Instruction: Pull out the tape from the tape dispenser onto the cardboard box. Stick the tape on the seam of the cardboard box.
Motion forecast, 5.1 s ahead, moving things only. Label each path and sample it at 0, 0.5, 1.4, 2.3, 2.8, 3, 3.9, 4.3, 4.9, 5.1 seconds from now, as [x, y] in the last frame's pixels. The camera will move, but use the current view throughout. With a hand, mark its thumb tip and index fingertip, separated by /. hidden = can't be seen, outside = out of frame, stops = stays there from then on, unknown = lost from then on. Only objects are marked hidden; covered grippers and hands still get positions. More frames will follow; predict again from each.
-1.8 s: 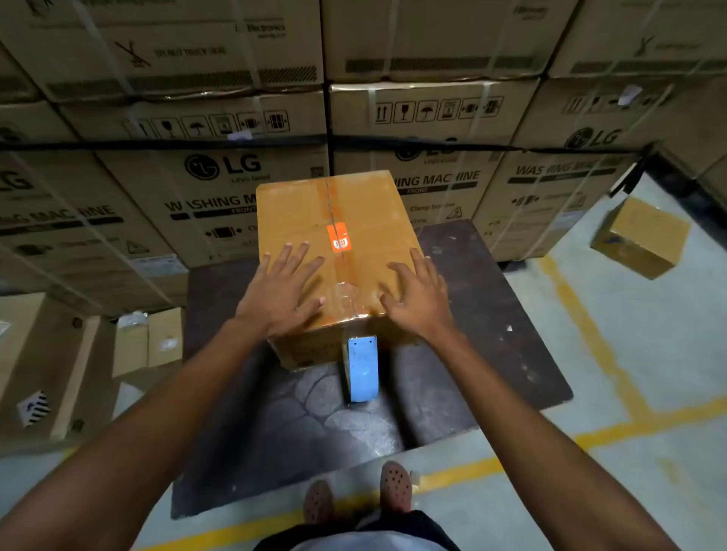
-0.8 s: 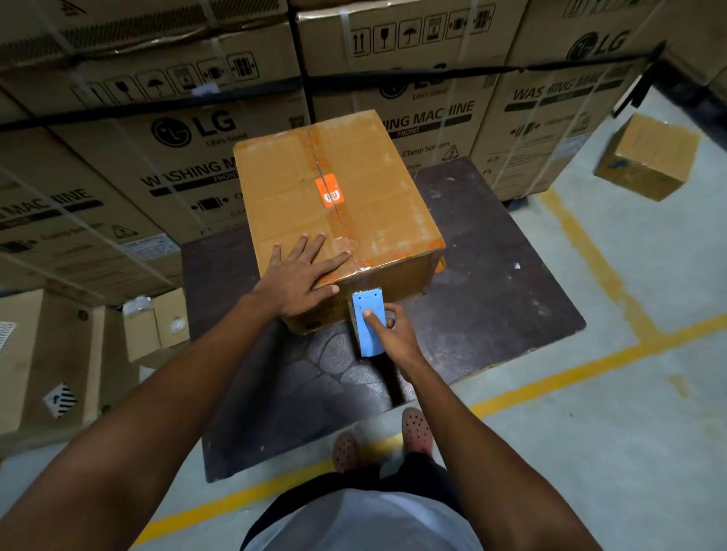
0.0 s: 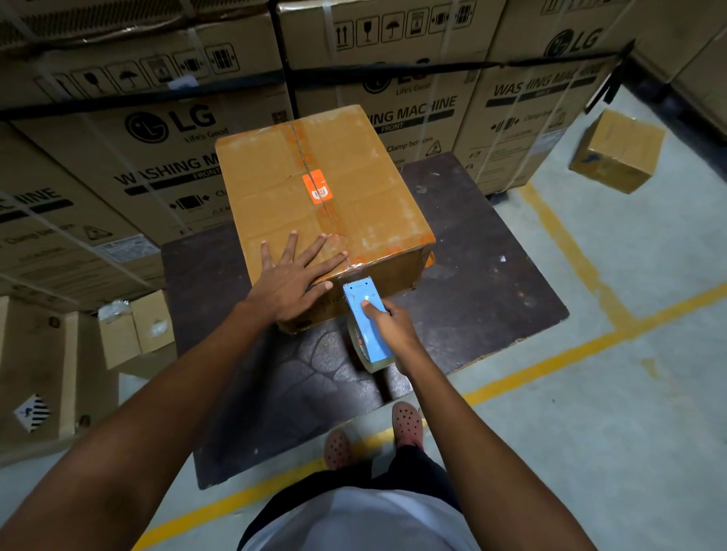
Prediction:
blue tape dispenser with clear tape roll: [368, 325] [363, 323] [385, 335] [398, 322] [381, 289] [366, 284] [356, 293] [349, 290] [324, 229] [324, 216]
left hand: [332, 280]/[341, 249] [332, 279]/[342, 249] [343, 274]/[341, 244] [342, 275]/[340, 239] [332, 242]/[336, 220] [340, 245]/[346, 221] [327, 245]/[327, 229] [323, 234]/[321, 230] [299, 174]/[296, 175] [298, 168]/[296, 170]
right hand: [362, 302]/[361, 308] [356, 295]/[356, 309] [381, 316]/[376, 321] [376, 309]/[389, 300] [384, 235]/[366, 263] [379, 222]/[349, 250] [359, 222]/[330, 267] [358, 217]/[331, 271] [353, 186]/[312, 212] [352, 180]/[319, 201]

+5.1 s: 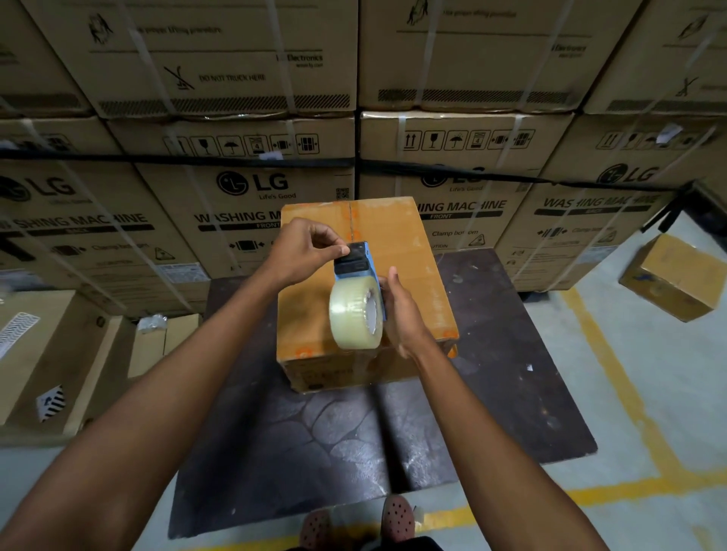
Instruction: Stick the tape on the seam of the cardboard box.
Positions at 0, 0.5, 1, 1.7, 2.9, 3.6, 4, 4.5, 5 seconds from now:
blue tape dispenser with clear tape roll: [357, 300] [361, 302] [366, 301] [368, 296] [367, 297] [364, 290] stops
left hand: [344, 251]/[342, 252] [353, 258]/[350, 260] [353, 255]/[349, 257] [344, 294]/[351, 304] [362, 296]/[373, 288] [364, 287]/[370, 276] [366, 306]/[374, 296] [368, 288]/[372, 274] [368, 304]/[372, 287]
right hand: [390, 270]/[356, 282] [367, 269]/[367, 260] [368, 258]/[365, 253] [371, 251]/[371, 253] [360, 239]/[360, 255] [353, 249]/[356, 248] [353, 242]/[360, 242] [354, 237]/[362, 236] [352, 235]/[358, 233]

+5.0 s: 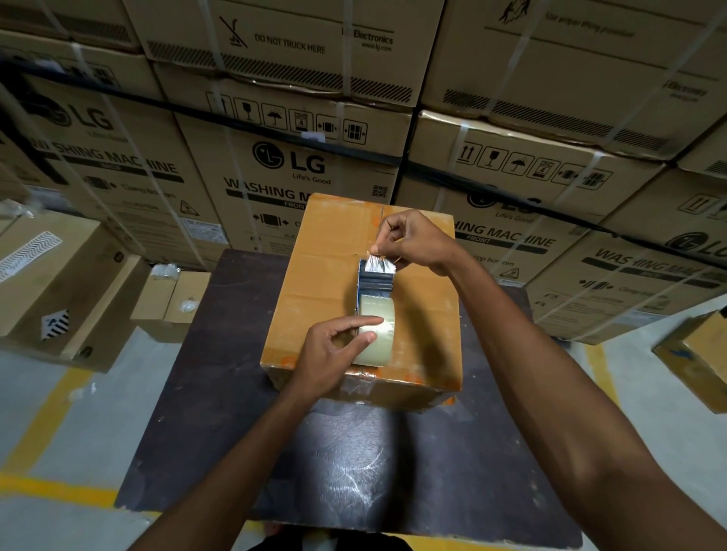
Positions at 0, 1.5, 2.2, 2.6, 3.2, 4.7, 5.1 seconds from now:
left hand: [370, 335]/[379, 318] [366, 254]/[370, 256] [373, 251]/[375, 247] [373, 251]/[375, 248] [376, 254]/[380, 248] [374, 253]/[366, 231] [373, 254]/[371, 252]
right hand: [373, 251]/[380, 251] [392, 252]/[391, 259] [394, 260]/[398, 256] [398, 259]/[402, 252] [396, 261]/[400, 255] [401, 249]/[398, 256] [393, 255]/[391, 258]

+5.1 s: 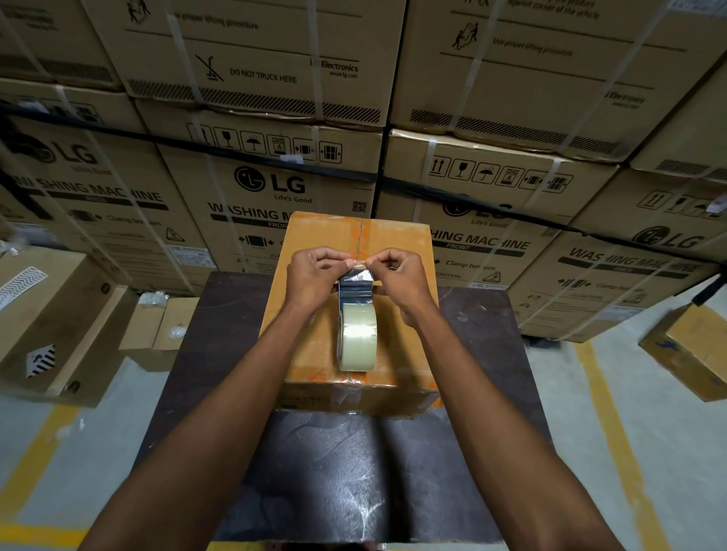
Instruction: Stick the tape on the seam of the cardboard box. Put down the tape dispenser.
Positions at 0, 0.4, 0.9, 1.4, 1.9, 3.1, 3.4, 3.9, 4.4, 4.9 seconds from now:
blue tape dispenser with clear tape roll: [357, 323] [357, 322] [356, 322] [357, 323] [356, 324] [355, 324] [354, 324] [384, 320] [486, 338] [448, 368]
left hand: [351, 264]/[349, 261] [348, 260]/[349, 263] [347, 260]/[348, 263] [347, 261]/[348, 264] [345, 260]/[347, 265] [342, 261]/[345, 264] [341, 260]/[344, 265] [367, 251]/[373, 250] [438, 328]/[408, 296] [439, 335]/[411, 300]
right hand: [370, 263]/[368, 266] [370, 259]/[368, 266] [368, 258]/[364, 266] [370, 258]/[365, 267] [368, 259]/[365, 269] [369, 306]/[368, 285] [357, 326]/[364, 296] [392, 324]/[403, 294] [494, 341]/[498, 322] [453, 356]/[446, 359]

